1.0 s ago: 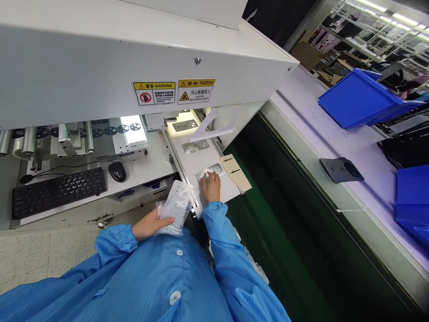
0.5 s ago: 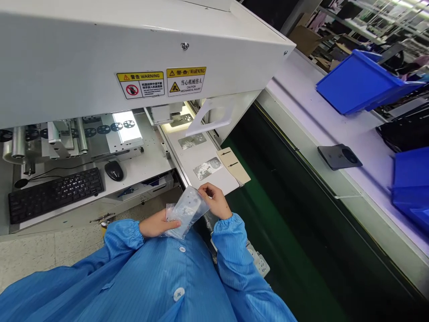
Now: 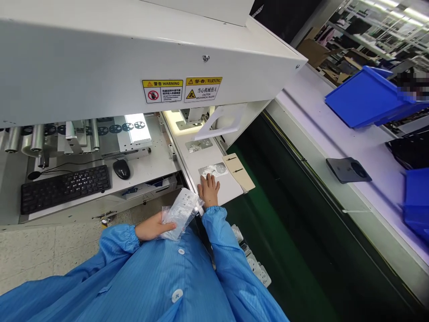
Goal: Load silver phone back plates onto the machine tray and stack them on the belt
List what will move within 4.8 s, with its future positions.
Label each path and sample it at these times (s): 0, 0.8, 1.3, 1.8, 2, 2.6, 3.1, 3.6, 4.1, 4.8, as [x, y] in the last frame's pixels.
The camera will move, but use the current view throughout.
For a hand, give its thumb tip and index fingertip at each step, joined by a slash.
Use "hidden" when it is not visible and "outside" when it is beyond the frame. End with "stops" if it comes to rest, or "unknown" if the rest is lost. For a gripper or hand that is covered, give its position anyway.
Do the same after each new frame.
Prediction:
silver phone back plate: [212, 171] [209, 164] [206, 163] [203, 154] stops
silver phone back plate: [181, 212] [188, 216] [182, 212] [184, 210] [187, 214] [188, 211] [212, 185] [215, 179] [213, 174] [213, 174]
left hand: [178, 225]/[182, 224] [184, 228]/[186, 230] [181, 225]/[182, 224] [181, 223]/[184, 224] [184, 226]/[187, 228] [181, 234]/[182, 228] [175, 227]/[175, 221] [174, 226]/[176, 218] [176, 223]/[177, 215] [179, 223]/[181, 216]
right hand: [200, 185]/[201, 176] [206, 174]/[209, 169] [202, 174]/[206, 170] [205, 179]/[202, 177] [202, 197]/[201, 198] [201, 197]/[202, 196] [227, 178]/[228, 178] [209, 184]/[214, 179] [207, 180]/[212, 174] [208, 180]/[212, 174]

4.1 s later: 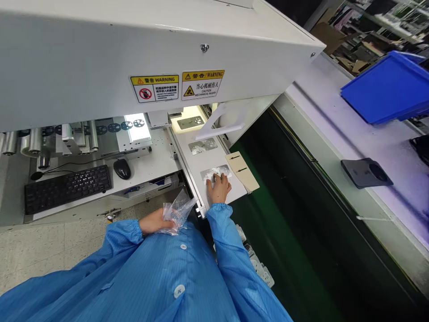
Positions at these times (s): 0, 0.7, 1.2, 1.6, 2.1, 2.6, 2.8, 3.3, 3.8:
clear plastic bag: [178, 212] [179, 213] [179, 212] [185, 212] [215, 296] outside hidden hidden hidden
left hand: [176, 226]/[178, 217] [179, 226]/[182, 219] [178, 226]/[180, 217] [186, 225]/[187, 216] [226, 287]/[221, 283] outside outside outside outside
right hand: [209, 180]/[214, 174] [210, 180]/[215, 174] [209, 179]/[218, 172] [202, 195]/[196, 184] [214, 290]/[212, 287] outside outside outside outside

